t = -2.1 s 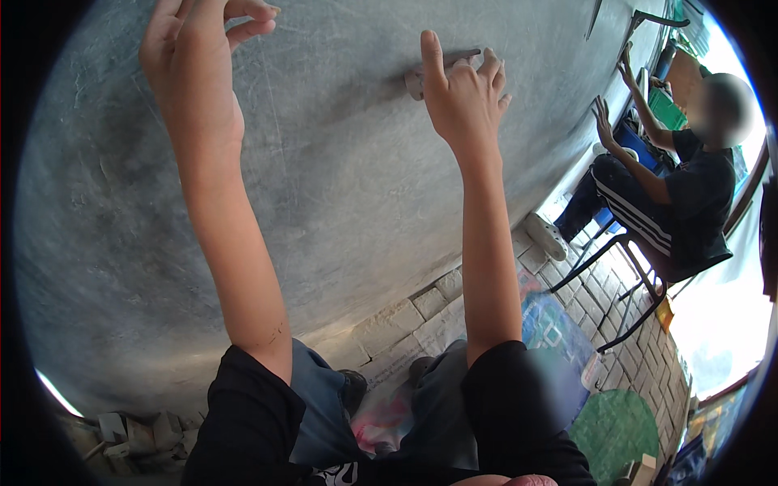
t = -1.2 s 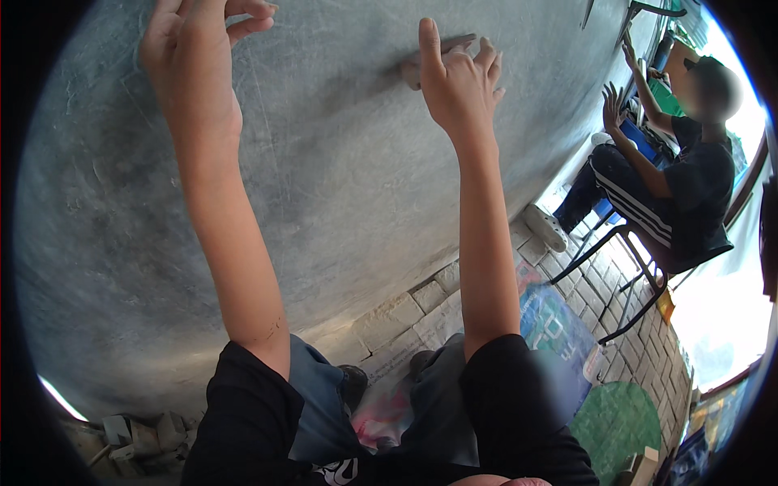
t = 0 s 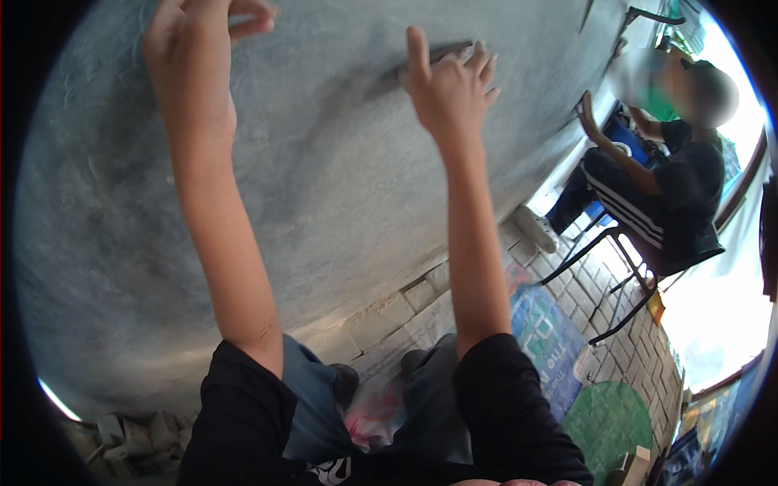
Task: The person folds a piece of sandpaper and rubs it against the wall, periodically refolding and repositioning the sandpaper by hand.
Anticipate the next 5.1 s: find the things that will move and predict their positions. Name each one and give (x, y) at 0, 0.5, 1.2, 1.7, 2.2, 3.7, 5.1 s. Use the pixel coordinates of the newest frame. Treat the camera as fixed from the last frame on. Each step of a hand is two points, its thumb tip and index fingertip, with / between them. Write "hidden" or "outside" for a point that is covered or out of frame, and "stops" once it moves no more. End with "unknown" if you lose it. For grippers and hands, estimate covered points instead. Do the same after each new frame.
folded brown sandpaper: (439, 56) (462, 80) (444, 58) (436, 64) (467, 42) (468, 41) (385, 27)
left hand: outside outside outside outside outside (405, 19)/outside outside
right hand: (412, 40)/(461, 53) (438, 49)/(451, 87) (426, 38)/(460, 64) (407, 43)/(448, 74) (456, 55)/(466, 38) (537, 36)/outside (420, 12)/outside

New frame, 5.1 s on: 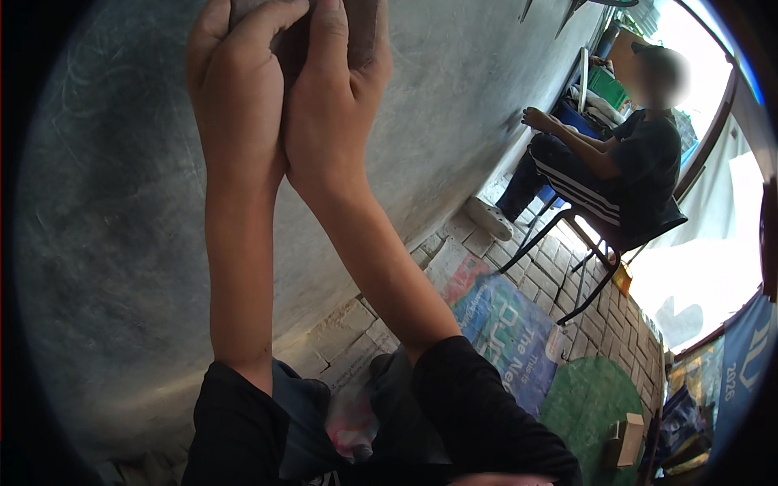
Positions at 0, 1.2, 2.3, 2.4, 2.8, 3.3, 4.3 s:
folded brown sandpaper: (298, 34) (349, 43) (312, 44) (310, 44) (312, 55) (314, 67) hidden
left hand: outside outside (434, 88)/outside (444, 90)/outside outside outside outside
right hand: (333, 13)/outside (295, 13)/outside (296, 14)/outside (297, 15)/outside (301, 16)/outside (299, 13)/outside (314, 9)/outside

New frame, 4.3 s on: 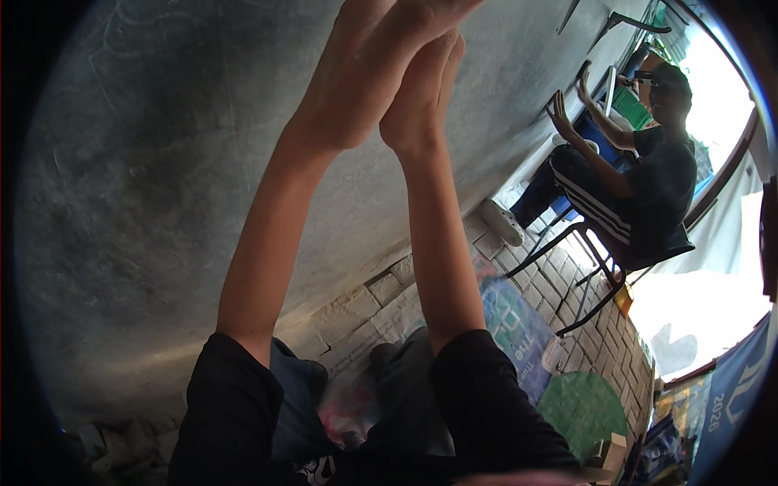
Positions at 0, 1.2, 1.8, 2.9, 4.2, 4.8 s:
folded brown sandpaper: hidden (441, 31) hidden hidden hidden (449, 47)

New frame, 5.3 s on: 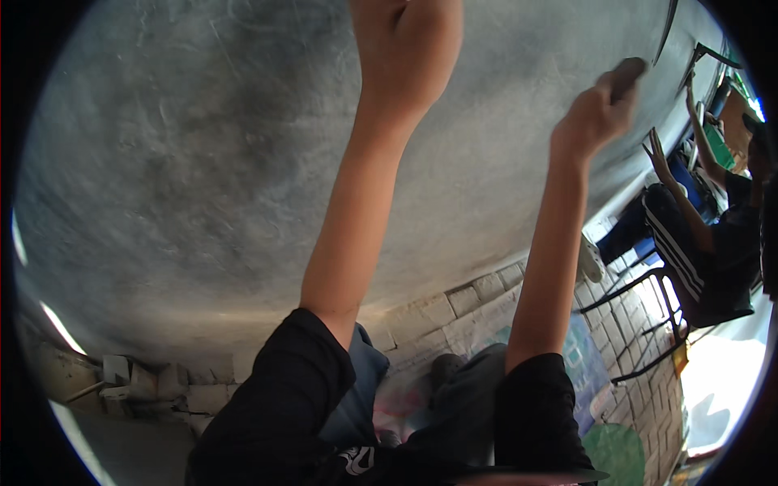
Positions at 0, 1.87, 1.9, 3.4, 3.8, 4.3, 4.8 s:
folded brown sandpaper: (626, 77) (555, 107) (553, 105) (551, 103) (563, 97) stops
right hand: (601, 72)/(621, 56) (512, 90)/(538, 63) (510, 87)/(536, 60) (516, 83)/(544, 56) (519, 83)/(540, 58) (529, 79)/(549, 52) (527, 80)/(547, 50)

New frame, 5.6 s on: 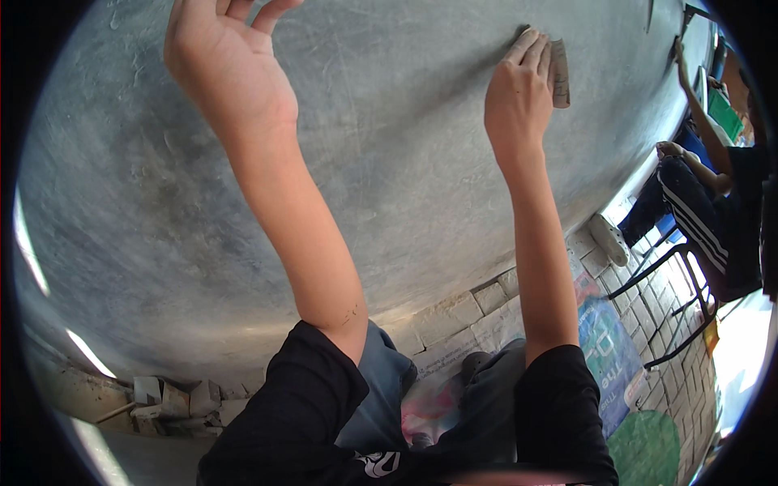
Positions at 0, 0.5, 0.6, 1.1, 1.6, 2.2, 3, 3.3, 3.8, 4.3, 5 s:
folded brown sandpaper: (557, 73) (545, 73) (557, 66) (540, 50) (516, 63) (540, 70) (555, 81) (559, 79) (572, 76) (574, 80) (572, 73)
right hand: (509, 69)/(532, 34) (505, 67)/(521, 30) (510, 67)/(528, 28) (494, 59)/(508, 14) (471, 73)/(488, 22) (485, 79)/(509, 38) (522, 77)/(537, 42) (517, 72)/(533, 48) (532, 77)/(544, 44) (532, 78)/(552, 50) (533, 71)/(550, 40)

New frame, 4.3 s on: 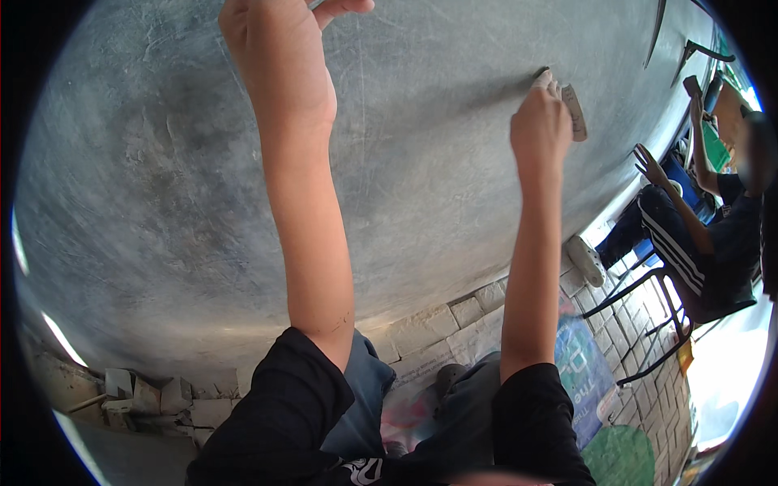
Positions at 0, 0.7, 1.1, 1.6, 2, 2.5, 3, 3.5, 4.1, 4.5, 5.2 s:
folded brown sandpaper: (571, 109) (570, 102) (569, 103) (552, 91) (548, 97) (557, 116) (561, 123) (552, 126) (559, 125) (557, 135) (574, 147)
left hand: outside outside outside outside outside outside outside outside outside (499, 21)/(513, 26) (553, 109)/(560, 98)
right hand: (531, 104)/(554, 79) (533, 97)/(553, 69) (522, 95)/(544, 70) (508, 101)/(511, 84) (499, 98)/(503, 107) (515, 97)/(522, 82) (519, 96)/(520, 91) (505, 112)/(545, 86) (513, 113)/(556, 88) (562, 149)/(540, 106) (601, 169)/(572, 101)

